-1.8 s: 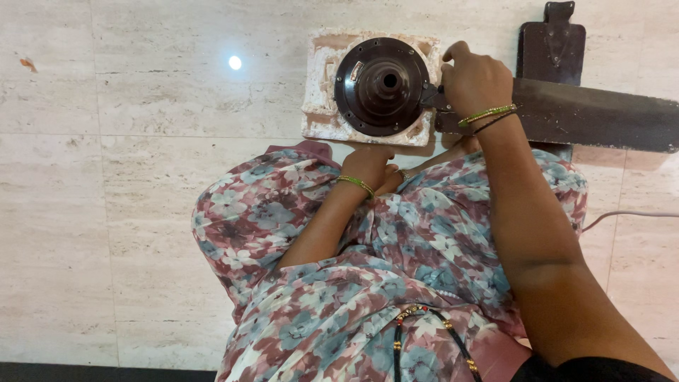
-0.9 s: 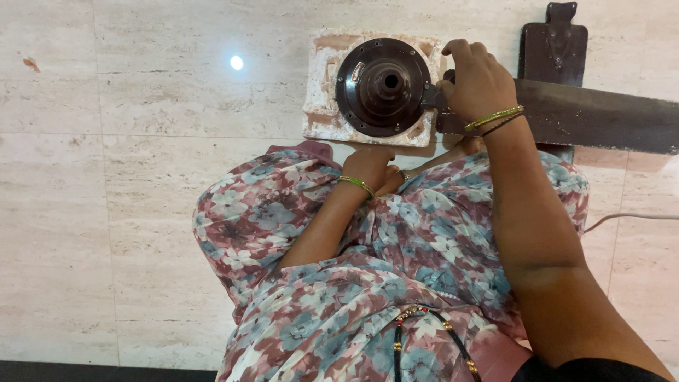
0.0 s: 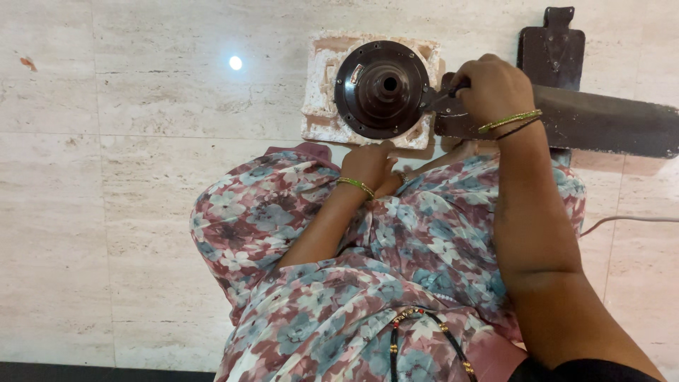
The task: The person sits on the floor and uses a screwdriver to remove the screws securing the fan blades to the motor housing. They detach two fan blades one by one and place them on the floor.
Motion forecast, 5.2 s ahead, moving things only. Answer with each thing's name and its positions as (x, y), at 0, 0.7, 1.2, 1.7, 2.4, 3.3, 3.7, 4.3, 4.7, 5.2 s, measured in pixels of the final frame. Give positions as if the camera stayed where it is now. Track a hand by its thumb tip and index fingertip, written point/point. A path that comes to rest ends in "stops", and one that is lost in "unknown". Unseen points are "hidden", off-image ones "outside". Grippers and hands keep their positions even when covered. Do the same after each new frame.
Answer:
black-handled screwdriver: (450, 91) (461, 70) (459, 73) (458, 78) (449, 78) (429, 76) (427, 77) (432, 70) (439, 69) (442, 74)
small metal screw: (423, 105) hidden hidden (363, 162) (372, 140) (374, 138) (376, 137) (377, 136) (375, 138) (380, 143)
left hand: (393, 163)/(389, 153) (426, 111)/(424, 104) (427, 102)/(425, 103) (373, 159)/(369, 161) (383, 138)/(378, 140) (389, 135)/(384, 138) (389, 135)/(384, 135) (391, 133)/(385, 136) (391, 135)/(385, 136) (395, 140)/(389, 141)
right hand: (460, 91)/(458, 85) (467, 71)/(470, 58) (466, 73)/(471, 60) (463, 70)/(474, 67) (456, 66)/(470, 69) (422, 44)/(435, 39) (423, 62)/(418, 33) (440, 66)/(426, 46) (441, 46)/(460, 46) (454, 64)/(450, 40)

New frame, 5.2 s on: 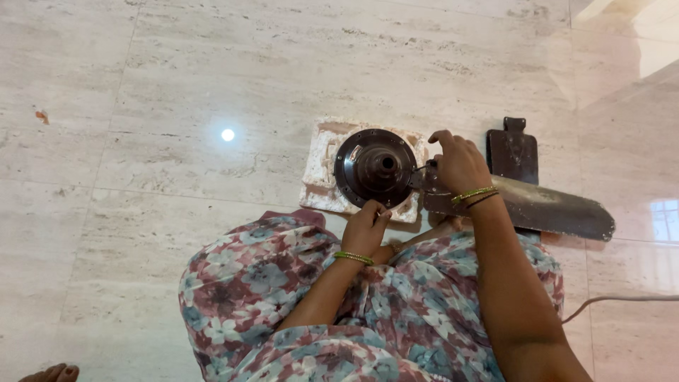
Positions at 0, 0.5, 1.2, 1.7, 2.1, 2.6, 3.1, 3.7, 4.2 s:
right hand: (440, 157)/(436, 139) (439, 158)/(437, 143) (439, 160)/(428, 150) (441, 142)/(448, 133) (436, 154)/(433, 133) (446, 150)/(437, 136) (434, 142)/(441, 140) (440, 145)/(447, 146) (446, 158)/(437, 142)

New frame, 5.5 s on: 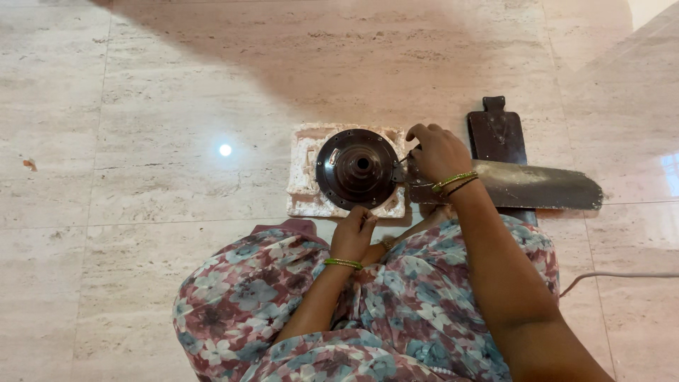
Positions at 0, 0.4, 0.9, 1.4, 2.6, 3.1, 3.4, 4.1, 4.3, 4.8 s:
right hand: (415, 153)/(413, 137) (413, 138)/(425, 142) (408, 149)/(415, 148) (411, 147)/(419, 148) (409, 142)/(423, 151) (414, 146)/(414, 141) (409, 147)/(420, 133) (414, 152)/(425, 139) (417, 152)/(419, 145) (414, 147)/(422, 149)

